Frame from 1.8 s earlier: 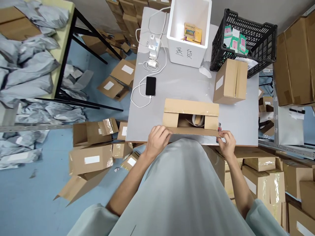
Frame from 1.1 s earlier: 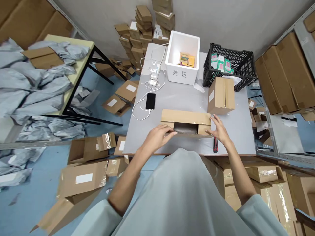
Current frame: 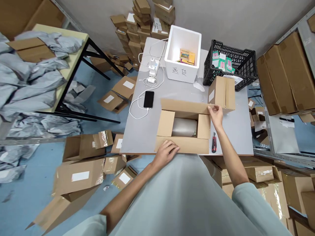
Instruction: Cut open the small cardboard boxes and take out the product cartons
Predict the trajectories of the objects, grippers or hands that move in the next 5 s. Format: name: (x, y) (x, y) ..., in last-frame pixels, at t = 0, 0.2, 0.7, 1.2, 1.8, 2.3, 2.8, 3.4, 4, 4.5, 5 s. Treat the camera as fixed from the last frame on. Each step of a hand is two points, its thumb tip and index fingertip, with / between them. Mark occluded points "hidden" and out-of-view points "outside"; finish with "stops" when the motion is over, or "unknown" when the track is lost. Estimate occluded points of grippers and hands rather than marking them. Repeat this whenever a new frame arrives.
long brown cardboard box: (184, 127) (185, 127) (186, 126) (187, 127) (190, 127) (190, 126) (189, 127) (179, 126) stops
white foam wrapping sleeve: (185, 127) (185, 127) (185, 127) (185, 127) (184, 125) (185, 123) (189, 122) (181, 136) (191, 131) (196, 125) (195, 127)
green checkered book: hidden hidden hidden (199, 128) (191, 128) (189, 124) (193, 122) (185, 127) (197, 128) (198, 123) (195, 125)
left hand: (178, 147)/(178, 148) (180, 139)/(181, 135) (173, 141)/(171, 130) (176, 137)/(178, 129) (189, 136)/(190, 129) (186, 133)/(189, 128) (189, 125)/(192, 123) (169, 131)/(171, 127) (172, 119)/(172, 111) (193, 132)/(191, 124) (186, 125)/(187, 119)
right hand: (209, 106)/(213, 107) (201, 121)/(200, 118) (206, 137)/(206, 135) (207, 141)/(206, 136) (201, 144)/(203, 138) (200, 144)/(202, 140) (203, 143)/(203, 140) (198, 133)/(197, 123) (209, 130)/(205, 125) (209, 130)/(208, 122) (203, 124)/(201, 128)

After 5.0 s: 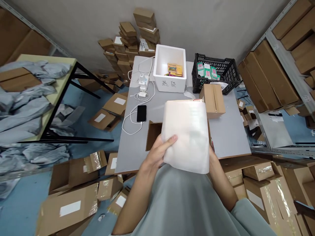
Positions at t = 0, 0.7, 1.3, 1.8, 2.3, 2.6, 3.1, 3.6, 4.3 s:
white foam wrapping sleeve: (186, 136) (180, 134) (190, 141) (194, 142) (197, 142) (195, 143) (193, 145) (190, 147) (184, 148)
green checkered book: (187, 134) (179, 126) (190, 137) (193, 139) (195, 139) (194, 139) (193, 139) (190, 142) (186, 140)
left hand: (177, 135)/(180, 128) (178, 138)/(177, 136) (173, 136)/(177, 132) (178, 137)/(173, 134) (165, 141)/(162, 131) (178, 134)/(178, 131) (187, 139)/(186, 140) (183, 140)/(181, 140) (180, 154)/(173, 145)
right hand: (195, 131)/(194, 135) (182, 135)/(180, 128) (199, 135)/(198, 130) (201, 136)/(200, 134) (202, 138)/(201, 134) (202, 137)/(201, 133) (196, 142)/(195, 133) (201, 136)/(196, 134) (208, 138)/(208, 127)

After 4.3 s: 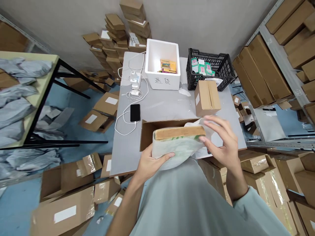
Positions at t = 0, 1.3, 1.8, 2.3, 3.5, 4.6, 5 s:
white foam wrapping sleeve: (178, 147) (182, 146) (182, 145) (150, 128) (195, 128) (174, 136) (174, 135)
green checkered book: (179, 139) (186, 137) (215, 119) (230, 119) (214, 140) (212, 140) (212, 140)
left hand: (175, 153)/(168, 144) (179, 152)/(173, 143) (176, 154)/(174, 151) (145, 139)/(146, 140) (186, 135)/(182, 140) (164, 141)/(165, 131) (142, 143)/(139, 139)
right hand: (202, 136)/(202, 125) (195, 143)/(197, 132) (231, 126)/(239, 124) (248, 119)/(248, 115) (221, 135)/(223, 127) (181, 135)/(178, 129) (203, 133)/(209, 130)

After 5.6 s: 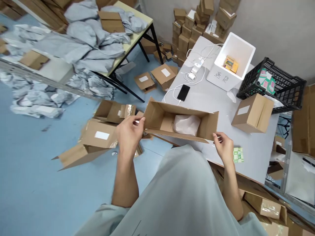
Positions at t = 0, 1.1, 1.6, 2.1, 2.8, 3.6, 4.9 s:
long brown cardboard box: (181, 123) (154, 118) stops
white foam wrapping sleeve: (187, 125) (179, 125) stops
green checkered book: (237, 155) (238, 156) (238, 154) (230, 146) (224, 143) stops
left hand: (143, 119)/(143, 120) (234, 144)/(234, 142) (235, 150)/(234, 148) (225, 144)/(219, 141) (218, 142)/(213, 139) (223, 145)/(216, 141) (225, 146)/(217, 141)
right hand: (213, 133)/(213, 136) (241, 161)/(239, 163) (241, 155)/(239, 161) (242, 153)/(238, 154) (237, 149)/(232, 150) (240, 152)/(234, 152) (239, 150)/(233, 150)

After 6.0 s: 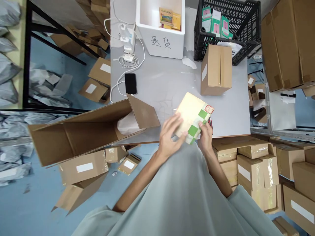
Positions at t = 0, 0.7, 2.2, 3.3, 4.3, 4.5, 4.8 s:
green checkered book: (193, 117) (185, 118) (193, 124) (194, 123) (193, 121) (194, 116) (206, 112)
left hand: (188, 132)/(183, 120) (182, 123)/(179, 119) (182, 121)/(180, 122) (184, 123)/(182, 122) (184, 123)/(183, 116) (191, 126)/(186, 111) (215, 129)/(215, 114)
right hand: (199, 121)/(194, 118) (191, 122)/(195, 114) (201, 127)/(199, 122) (200, 128)/(200, 131) (204, 123)/(199, 117) (201, 120)/(199, 112) (207, 121)/(205, 108)

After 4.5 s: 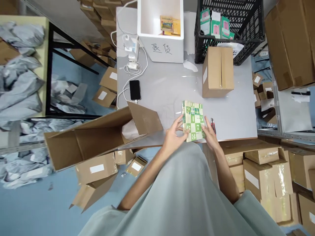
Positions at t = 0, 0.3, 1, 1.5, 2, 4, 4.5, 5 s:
green checkered book: (193, 121) (204, 118) (182, 69) (155, 2) (159, 27) stops
left hand: (190, 131)/(185, 116) (214, 135)/(215, 119) (170, 68)/(168, 59) outside (181, 89)/(182, 80) outside (79, 175)/(77, 177) (162, 146)/(160, 146)
right hand: (201, 125)/(199, 116) (206, 127)/(204, 113) (188, 68)/(190, 59) outside (165, 79)/(166, 81) outside (85, 171)/(106, 161) (202, 165)/(202, 161)

